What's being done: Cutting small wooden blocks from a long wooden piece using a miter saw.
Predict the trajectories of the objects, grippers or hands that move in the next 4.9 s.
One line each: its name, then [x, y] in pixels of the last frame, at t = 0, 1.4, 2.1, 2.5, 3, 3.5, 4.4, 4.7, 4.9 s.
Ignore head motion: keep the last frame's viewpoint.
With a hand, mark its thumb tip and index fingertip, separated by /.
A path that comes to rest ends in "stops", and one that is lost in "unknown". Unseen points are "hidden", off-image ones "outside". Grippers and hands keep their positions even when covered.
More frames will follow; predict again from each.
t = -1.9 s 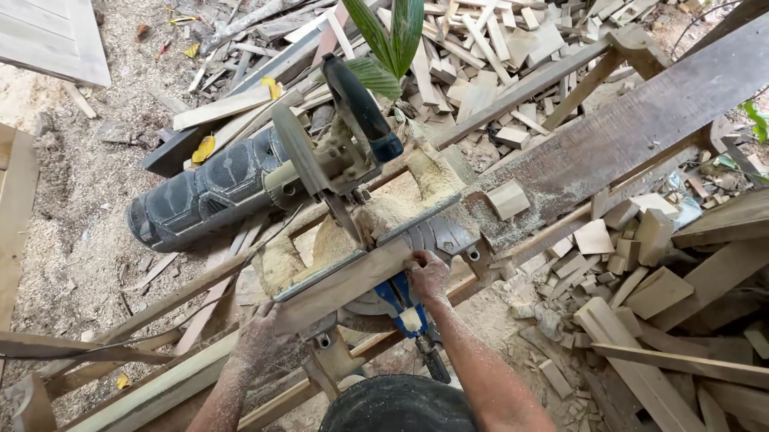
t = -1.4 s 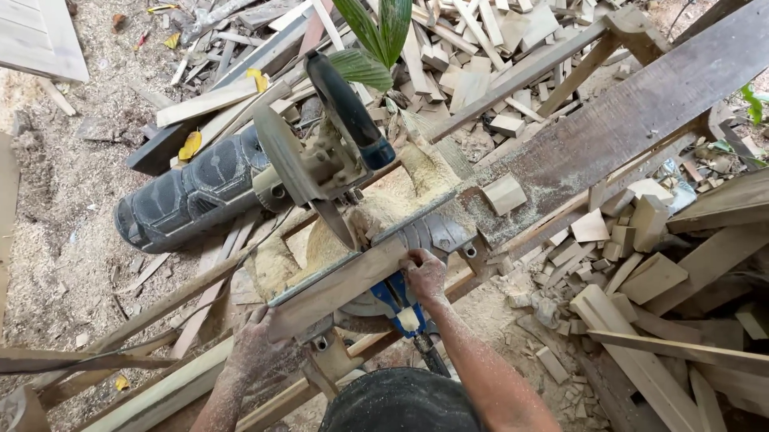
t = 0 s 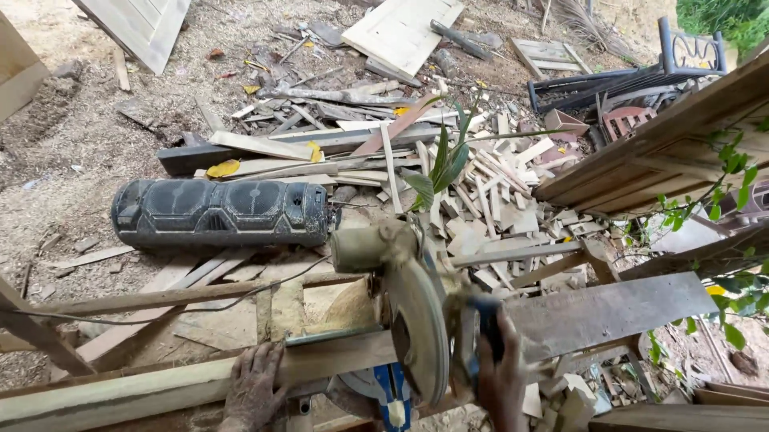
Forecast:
long pale wooden piece: [204, 380] [207, 375] [169, 391] [137, 405] [214, 381] [251, 369] [265, 358] [252, 352] [233, 359]
miter saw head with blue-black handle: [427, 312] [411, 323] [440, 261] [432, 226] stops
small wooden block: hidden hidden [432, 356] [407, 335] [512, 340] [513, 329] stops
left hand: [292, 382]/[280, 341] [294, 379]/[280, 336] [265, 401]/[259, 356] [192, 430]/[190, 373] [269, 397]/[259, 350] [300, 382]/[294, 336] [289, 374]/[285, 328] [294, 371]/[286, 327] [301, 374]/[286, 328]
right hand: [482, 334]/[503, 310] [464, 397]/[486, 392] [496, 257]/[514, 226] [385, 355]/[429, 333] [495, 348]/[530, 334] [416, 346]/[425, 338] [420, 347]/[427, 340] [434, 327]/[435, 325] [514, 235]/[503, 240]

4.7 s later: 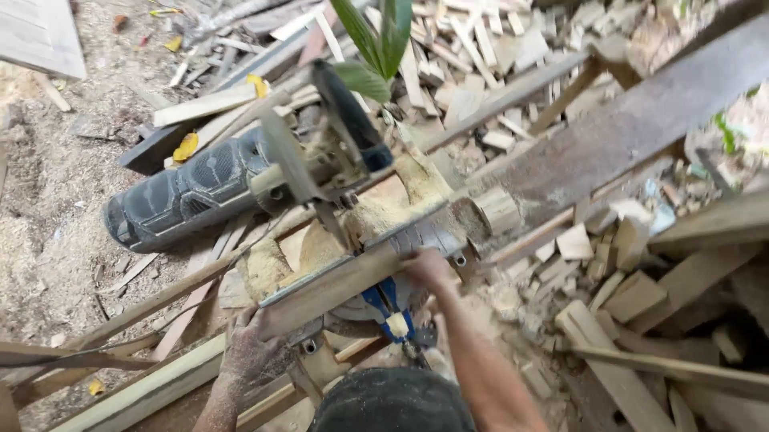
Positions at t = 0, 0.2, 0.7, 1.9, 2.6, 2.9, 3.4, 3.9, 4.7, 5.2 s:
long pale wooden piece: [228, 344] [219, 354] [226, 372] [218, 363] [216, 368] [203, 376] [198, 385] [216, 384] [247, 347] [255, 335]
miter saw head with blue-black handle: [310, 156] [310, 156] [337, 205] [384, 255] [363, 249] [335, 197] [320, 169] stops
small wooden block: hidden hidden hidden hidden hidden [366, 283] [385, 263] [495, 220] [504, 218] [504, 218]
left hand: [282, 341]/[259, 307] [290, 341]/[260, 308] [306, 342]/[273, 314] [298, 335]/[267, 307] [292, 343]/[263, 315] [281, 346]/[257, 316] [239, 385]/[223, 344] [253, 375]/[247, 333] [273, 357]/[250, 323] [276, 352]/[260, 316]
right hand: [408, 248]/[412, 245] [430, 125]/[430, 132] [355, 148]/[357, 112] [455, 298]/[472, 286] [433, 275]/[447, 249] [383, 164]/[387, 115] [378, 285]/[409, 249] [484, 231]/[521, 205] [388, 276]/[394, 268] [396, 274]/[400, 268]

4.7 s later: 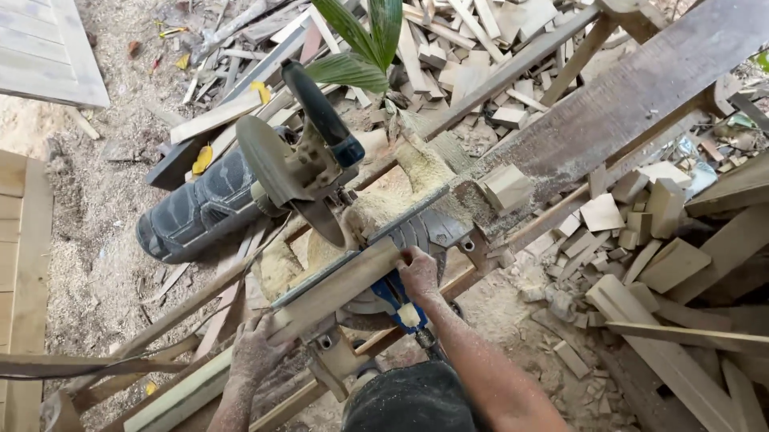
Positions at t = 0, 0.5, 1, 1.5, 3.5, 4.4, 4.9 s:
miter saw head with blue-black handle: [292, 158] [292, 158] [292, 158] [293, 159] [412, 234] [301, 144] [301, 144]
left hand: [292, 343]/[268, 313] [294, 339]/[277, 305] [297, 337]/[277, 303] [323, 320]/[279, 292] [313, 325]/[281, 298] unknown
right hand: [396, 259]/[402, 250] [404, 256]/[408, 250] [404, 254]/[408, 249] [344, 59]/[355, 28] [459, 288]/[457, 279] [413, 121]/[411, 110] [490, 182]/[498, 158]

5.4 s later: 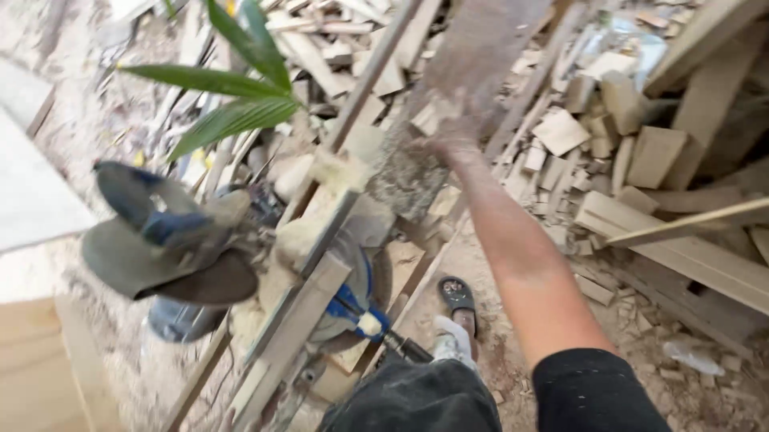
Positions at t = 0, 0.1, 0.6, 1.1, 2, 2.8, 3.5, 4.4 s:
long pale wooden piece: hidden [263, 377] [280, 373] [266, 374] [255, 376] [261, 380] [253, 392] [247, 392]
miter saw head with blue-black handle: [162, 240] [162, 240] [162, 240] [162, 240] [162, 240] [162, 240] [197, 259] [303, 253]
small wooden block: [329, 271] [329, 271] [330, 283] [421, 146] stops
right hand: [410, 147]/[444, 105] [406, 147]/[430, 136] [335, 281]/[341, 271] [453, 191]/[455, 183] [335, 271]/[339, 258] [334, 226]/[344, 220] [164, 219]/[123, 184] [369, 272]/[365, 254]

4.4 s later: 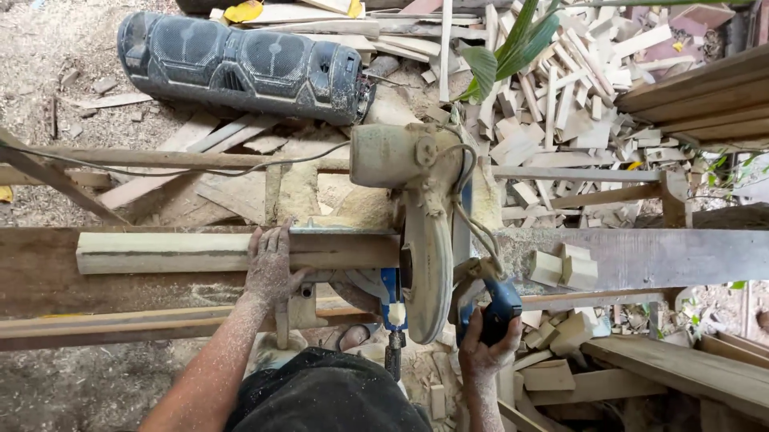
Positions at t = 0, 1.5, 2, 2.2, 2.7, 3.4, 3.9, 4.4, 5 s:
long pale wooden piece: [246, 252] [169, 270] [190, 256] [190, 251] [220, 260] [285, 258] [307, 254] [310, 260] [303, 258]
miter saw head with blue-black handle: [433, 234] [469, 156] [478, 140] stops
small wooden block: hidden [430, 274] [415, 248] [418, 249] [557, 272] [551, 270] stops
left hand: [312, 271]/[285, 220] [233, 283]/[213, 233] [189, 282]/[186, 233] [189, 279]/[187, 229] [230, 280]/[223, 235] [288, 275]/[285, 236] [281, 278]/[272, 231] [280, 282]/[280, 237] [282, 279]/[273, 228]
right hand: [476, 317]/[515, 321] [549, 171]/[592, 116] [405, 258]/[442, 244] [406, 264]/[443, 242] [534, 266]/[566, 270] [406, 267]/[416, 261] [419, 265]/[430, 267] [418, 269]/[428, 272] [419, 270]/[432, 268]

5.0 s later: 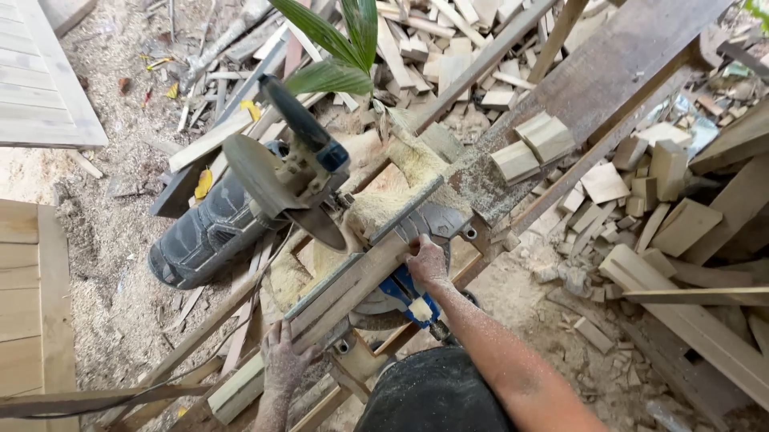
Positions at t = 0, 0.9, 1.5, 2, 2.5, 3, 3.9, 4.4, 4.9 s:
long pale wooden piece: [310, 324] [304, 335] [300, 338] [299, 339] [300, 336] [297, 337] [271, 368] [269, 365] [300, 346]
miter saw head with blue-black handle: [282, 174] [284, 181] [353, 229] [372, 236] [376, 236] [372, 237] [283, 162] stops
small wooden block: hidden hidden hidden hidden hidden hidden [393, 245] [473, 172] [513, 147]
left hand: [317, 348]/[282, 320] [321, 336]/[292, 317] [319, 338]/[290, 320] [322, 338]/[294, 320] [322, 336]/[293, 319] [323, 337]/[294, 319] [301, 362]/[275, 341] [296, 367]/[268, 341] [319, 350]/[293, 325]
right hand: [399, 258]/[412, 247] [280, 144]/[259, 90] [426, 262]/[436, 230] [448, 273]/[456, 254] [453, 275]/[462, 258] [447, 277]/[460, 258] [408, 227]/[412, 212] [464, 190]/[492, 164] [447, 223]/[476, 197]

